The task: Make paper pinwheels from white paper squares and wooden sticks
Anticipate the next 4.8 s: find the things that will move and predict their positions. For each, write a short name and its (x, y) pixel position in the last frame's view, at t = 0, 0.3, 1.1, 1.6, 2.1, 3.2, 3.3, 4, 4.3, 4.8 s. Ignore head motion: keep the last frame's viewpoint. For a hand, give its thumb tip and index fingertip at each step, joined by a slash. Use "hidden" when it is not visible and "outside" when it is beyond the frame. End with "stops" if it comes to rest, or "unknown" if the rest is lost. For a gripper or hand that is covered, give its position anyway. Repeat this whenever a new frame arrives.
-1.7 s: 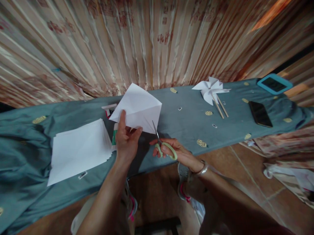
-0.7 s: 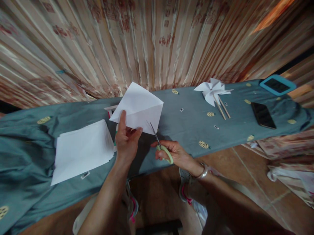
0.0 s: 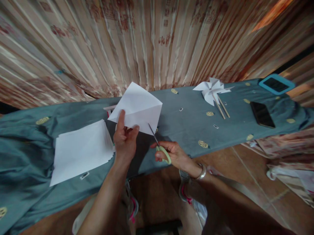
creased white paper square: (138, 107) (139, 107) (148, 106) (150, 109) (150, 108) (152, 110) (152, 110) (152, 110) (152, 111) (139, 109)
scissors with light green handles: (159, 144) (159, 144) (164, 139) (165, 139) (165, 139) (166, 139) (165, 139) (166, 139) (166, 140) (168, 147)
right hand: (153, 155)/(150, 149) (153, 155)/(150, 149) (157, 150)/(155, 143) (159, 147)/(157, 144) (159, 149)/(158, 146) (160, 148)/(159, 146) (160, 149)/(159, 146) (160, 147)/(158, 147) (160, 147)/(159, 146) (166, 157)/(165, 156)

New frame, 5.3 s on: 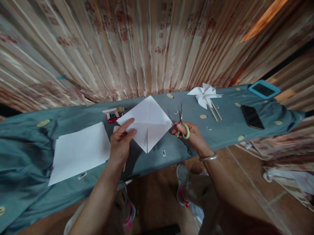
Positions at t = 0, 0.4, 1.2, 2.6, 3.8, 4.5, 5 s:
creased white paper square: (147, 123) (156, 136) (147, 124) (131, 117) (136, 113) stops
scissors with light green handles: (183, 123) (178, 124) (170, 126) (156, 150) (157, 148) stops
left hand: (138, 130)/(133, 119) (146, 133)/(144, 125) (151, 130)/(142, 122) (141, 129)/(134, 122) (145, 133)/(144, 134) stops
right hand: (176, 124)/(173, 127) (169, 133)/(170, 126) (159, 130)/(161, 128) (150, 160)/(153, 160) (154, 155)/(152, 157) (153, 157)/(151, 156) (150, 159)/(149, 153)

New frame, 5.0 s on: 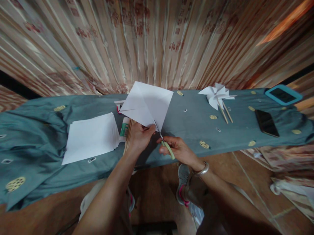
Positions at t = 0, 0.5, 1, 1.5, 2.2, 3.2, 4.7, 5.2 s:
creased white paper square: (147, 106) (146, 105) (150, 107) (152, 107) (155, 109) (157, 110) (158, 116) (172, 131)
scissors with light green handles: (163, 140) (163, 140) (164, 139) (165, 139) (166, 138) (167, 137) (194, 118) (194, 118)
left hand: (154, 126)/(153, 128) (152, 126)/(152, 128) (156, 128)/(155, 128) (158, 128)/(156, 129) (161, 130)/(159, 130) (163, 132)/(161, 133) (158, 137)/(156, 136) (166, 147)/(163, 149)
right hand: (158, 151)/(156, 146) (157, 150)/(156, 146) (157, 148)/(156, 145) (158, 147)/(160, 147) (159, 146)/(162, 147) (160, 146)/(163, 146) (190, 118)/(185, 124) (185, 124)/(184, 121)

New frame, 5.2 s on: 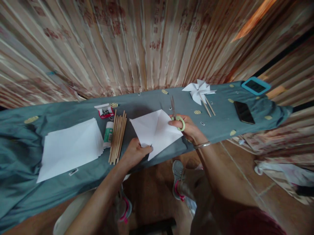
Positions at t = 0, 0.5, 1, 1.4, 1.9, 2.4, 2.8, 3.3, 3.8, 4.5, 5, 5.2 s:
creased white paper square: (156, 131) (147, 115) (121, 108) (124, 109) (129, 111) (130, 111) (129, 110) (128, 110) (126, 110) (128, 110) (136, 113) (136, 113)
scissors with light green handles: (176, 117) (172, 115) (157, 136) (153, 140) (154, 140) (155, 141) (155, 141) (154, 142) (154, 141) stops
left hand: (152, 148)/(149, 150) (139, 120)/(139, 116) (111, 113)/(112, 110) (113, 113)/(117, 112) (119, 115)/(123, 113) (119, 115)/(122, 114) (117, 115)/(121, 113) (116, 116)/(119, 113) (114, 116)/(118, 113) (122, 116)/(119, 115) (129, 118)/(127, 116) (128, 118)/(127, 117)
right hand: (168, 124)/(168, 120) (161, 119)/(164, 118) (153, 136)/(150, 140) (150, 144)/(148, 148) (151, 144)/(151, 147) (150, 148)/(150, 148) (149, 151)/(150, 149) (149, 153)/(150, 149) (149, 151)/(149, 147) (148, 153)/(149, 147) (148, 149)/(149, 146) (148, 149)/(149, 145)

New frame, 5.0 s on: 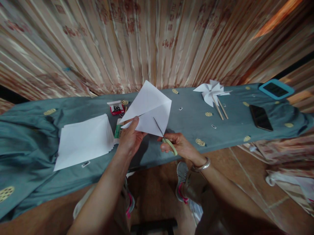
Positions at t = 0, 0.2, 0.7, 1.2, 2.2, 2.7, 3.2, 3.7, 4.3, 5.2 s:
creased white paper square: (148, 111) (148, 111) (147, 111) (150, 112) (151, 112) (142, 109) (161, 135) (165, 118) (139, 108) (139, 109)
scissors with light green handles: (164, 138) (164, 138) (164, 138) (165, 138) (165, 137) (166, 141) (186, 122) (187, 117) (167, 124) (161, 137)
left hand: (141, 115)/(139, 114) (140, 116)/(139, 114) (140, 116)/(139, 114) (142, 117)/(140, 112) (143, 118)/(141, 114) (134, 115)/(132, 111) (151, 130)/(151, 128) (150, 121)/(158, 121) (131, 111)/(132, 106) (129, 111)/(130, 106)
right hand: (158, 148)/(158, 145) (158, 148)/(158, 144) (157, 148)/(158, 143) (158, 146)/(160, 146) (158, 145)/(160, 146) (163, 153)/(162, 150) (177, 129)/(178, 122) (176, 119)/(178, 121) (160, 126)/(158, 130) (158, 141)/(159, 149)

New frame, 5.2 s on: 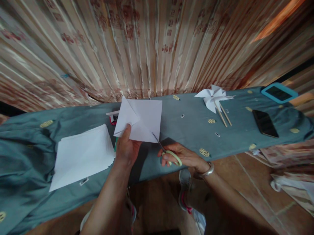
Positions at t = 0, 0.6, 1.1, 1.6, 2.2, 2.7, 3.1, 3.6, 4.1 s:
creased white paper square: (140, 121) (141, 121) (139, 121) (142, 122) (142, 122) (144, 123) (147, 124) (150, 124) (150, 124)
left hand: (130, 123)/(131, 117) (131, 124)/(132, 120) (128, 125)/(130, 119) (133, 126)/(135, 121) (133, 126)/(134, 120) (135, 127)/(136, 122) (137, 128)/(139, 123) (141, 129)/(141, 123) (142, 129)/(143, 124)
right hand: (161, 157)/(162, 162) (163, 158)/(163, 162) (161, 160)/(161, 161) (162, 161)/(161, 161) (162, 163)/(162, 160) (163, 164)/(163, 160) (164, 163)/(164, 160) (165, 163)/(164, 160) (163, 164)/(160, 151)

